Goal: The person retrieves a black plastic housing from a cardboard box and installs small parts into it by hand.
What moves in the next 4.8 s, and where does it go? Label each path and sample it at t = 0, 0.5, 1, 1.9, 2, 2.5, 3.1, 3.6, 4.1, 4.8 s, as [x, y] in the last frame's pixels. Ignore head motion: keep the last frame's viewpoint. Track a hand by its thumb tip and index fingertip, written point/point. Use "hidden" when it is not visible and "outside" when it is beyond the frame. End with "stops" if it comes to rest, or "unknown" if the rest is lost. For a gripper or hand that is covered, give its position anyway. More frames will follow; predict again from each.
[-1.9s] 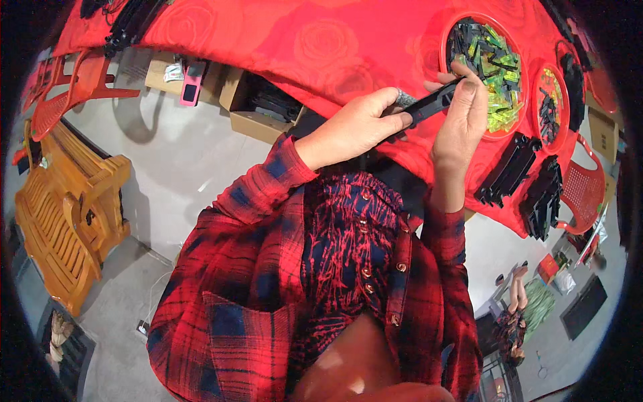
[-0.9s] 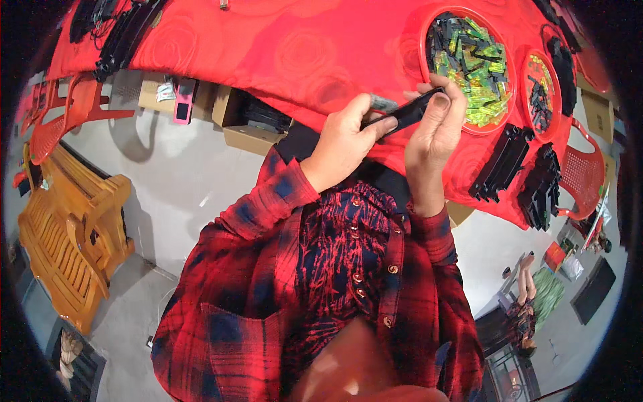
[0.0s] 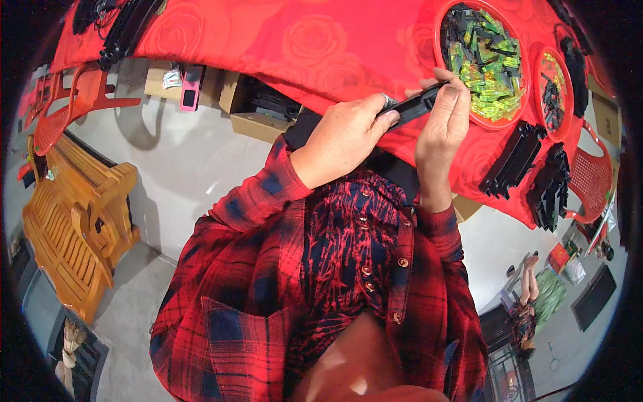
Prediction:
long black plastic housing: [400, 114] [397, 125] [395, 130] [390, 144] [388, 145] [393, 151] [390, 125] [382, 111] stops
left hand: [390, 118]/[384, 113] [395, 128]/[387, 114] [386, 135]/[377, 129] [379, 148]/[368, 148] [379, 147]/[363, 147] [385, 153]/[372, 159] [384, 131]/[384, 130] [378, 115]/[364, 105] [382, 112]/[360, 101] [385, 115]/[365, 102]
right hand: [453, 89]/[438, 73] [441, 106]/[436, 84] [431, 109]/[430, 94] [438, 119]/[426, 106] [441, 122]/[428, 106] [438, 130]/[430, 116] [438, 85]/[425, 73] [413, 115]/[402, 104] stops

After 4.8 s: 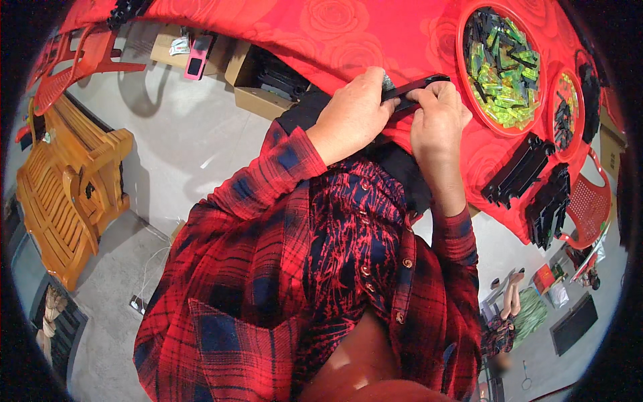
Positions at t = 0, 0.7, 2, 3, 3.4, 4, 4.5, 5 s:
long black plastic housing: [399, 96] [405, 100] [397, 103] [402, 98] [398, 104] [397, 110] [395, 94] [391, 80]
left hand: [397, 102]/[377, 87] [402, 107]/[387, 101] [393, 103]/[382, 93] [391, 102]/[382, 96] [390, 111]/[385, 107] [396, 112]/[410, 105] [389, 82]/[401, 78] [389, 83]/[392, 71]
right hand: [421, 108]/[412, 97] [430, 114]/[420, 100] [432, 94]/[446, 73] [454, 81]/[452, 62] [443, 84]/[445, 69] [439, 61]/[432, 48] [412, 76]/[428, 57] [394, 85]/[405, 77]

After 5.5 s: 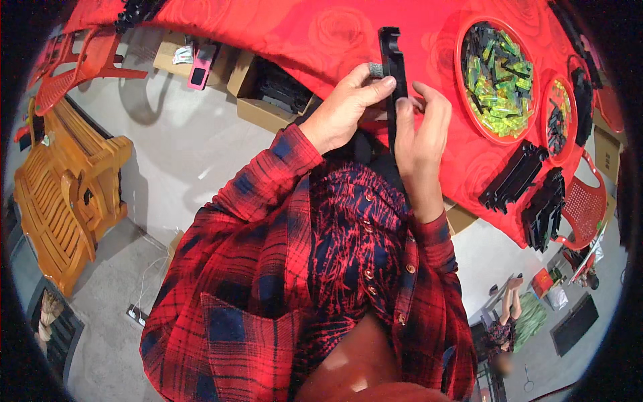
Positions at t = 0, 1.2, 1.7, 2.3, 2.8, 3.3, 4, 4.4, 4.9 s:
long black plastic housing: [397, 90] [395, 85] [391, 62] [397, 84] [399, 87] [405, 87] [406, 92] [407, 93] [436, 101]
small translucent green plastic part: hidden hidden hidden hidden [472, 74] [426, 95] [423, 97] [422, 96] [466, 120]
left hand: [388, 80]/[394, 77] [385, 67]/[394, 67] [373, 47]/[354, 3] [375, 87]/[382, 67] [385, 91]/[381, 69] [399, 78]/[391, 68] [401, 83]/[396, 71] [399, 82]/[397, 71] [404, 84]/[427, 84]
right hand: [397, 103]/[413, 89] [405, 114]/[404, 92] [411, 93]/[406, 74] [474, 76]/[486, 86] [476, 83]/[476, 78] [432, 99]/[437, 93] [425, 98]/[430, 94] [424, 98]/[430, 94] [471, 123]/[474, 118]

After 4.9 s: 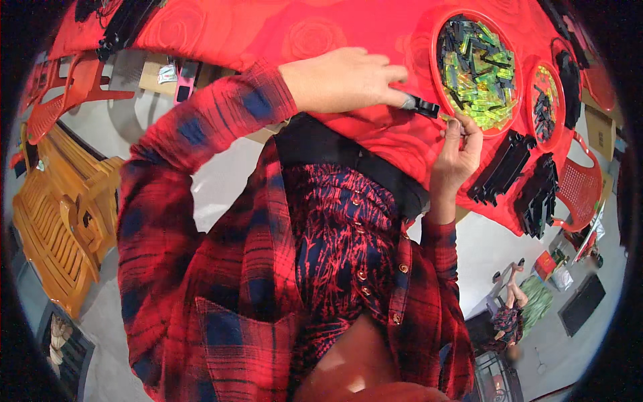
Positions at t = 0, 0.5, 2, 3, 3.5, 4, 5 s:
long black plastic housing: [414, 104] [394, 93] [363, 84] [361, 87] [361, 87] [365, 86] [389, 115]
small translucent green plastic part: [447, 119] [447, 117] [388, 89] [386, 91] [387, 89] [432, 83] hidden
left hand: [381, 89]/[405, 88] [351, 107]/[377, 98] [352, 97]/[345, 73] [353, 97]/[346, 75] [353, 98]/[347, 76] [355, 97]/[347, 75] [370, 107]/[379, 106]
right hand: [452, 121]/[456, 116] [456, 121]/[457, 115] [394, 92]/[397, 86] [390, 97]/[393, 89] [389, 93]/[395, 87] [434, 86]/[440, 78] [448, 75]/[447, 64]

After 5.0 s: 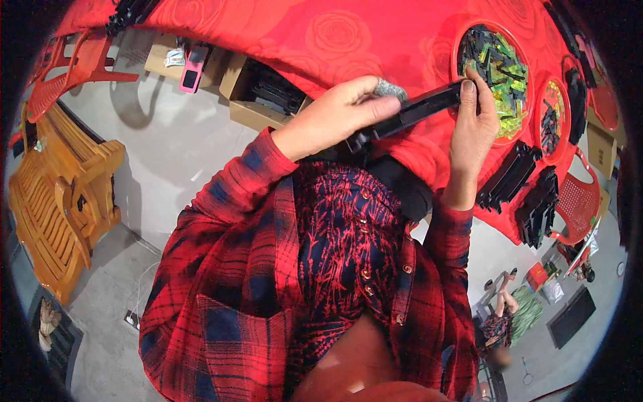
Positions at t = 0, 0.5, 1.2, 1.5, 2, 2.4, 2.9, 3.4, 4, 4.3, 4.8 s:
long black plastic housing: [408, 114] [399, 107] [398, 103] [393, 108] [380, 96] [384, 106] [403, 88] stops
left hand: [393, 103]/[399, 103] [388, 87]/[404, 114] [386, 92]/[399, 103] [384, 94]/[396, 107] [374, 81]/[385, 88] [382, 85]/[394, 92] [388, 63]/[420, 72] unknown
right hand: [468, 81]/[467, 70] [445, 97]/[457, 83] [392, 120]/[413, 91] [395, 125]/[409, 99] [376, 122]/[392, 95] [386, 125]/[399, 98] [415, 115]/[431, 101] [399, 117]/[411, 101] [389, 134]/[409, 111] [378, 137]/[400, 105] [383, 134]/[402, 102]

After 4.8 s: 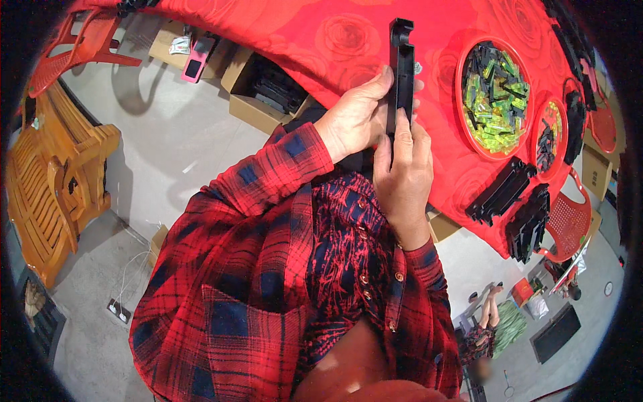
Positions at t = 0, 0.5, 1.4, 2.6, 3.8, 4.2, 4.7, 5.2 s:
long black plastic housing: [402, 95] [401, 95] [398, 110] [403, 123] [409, 98] [404, 105] [402, 116] [403, 120]
left hand: [380, 66]/[412, 71] [380, 66]/[414, 73] [395, 87]/[412, 96] [397, 99]/[407, 98] [392, 76]/[420, 93] [388, 74]/[416, 102] [398, 85]/[425, 114] [401, 90]/[429, 113]
right hand: [382, 141]/[404, 110] [385, 141]/[403, 111] [397, 132]/[415, 98] [403, 136]/[420, 112] [441, 138]/[436, 131] [438, 136]/[435, 131] [441, 133]/[440, 122] [431, 135]/[440, 121]

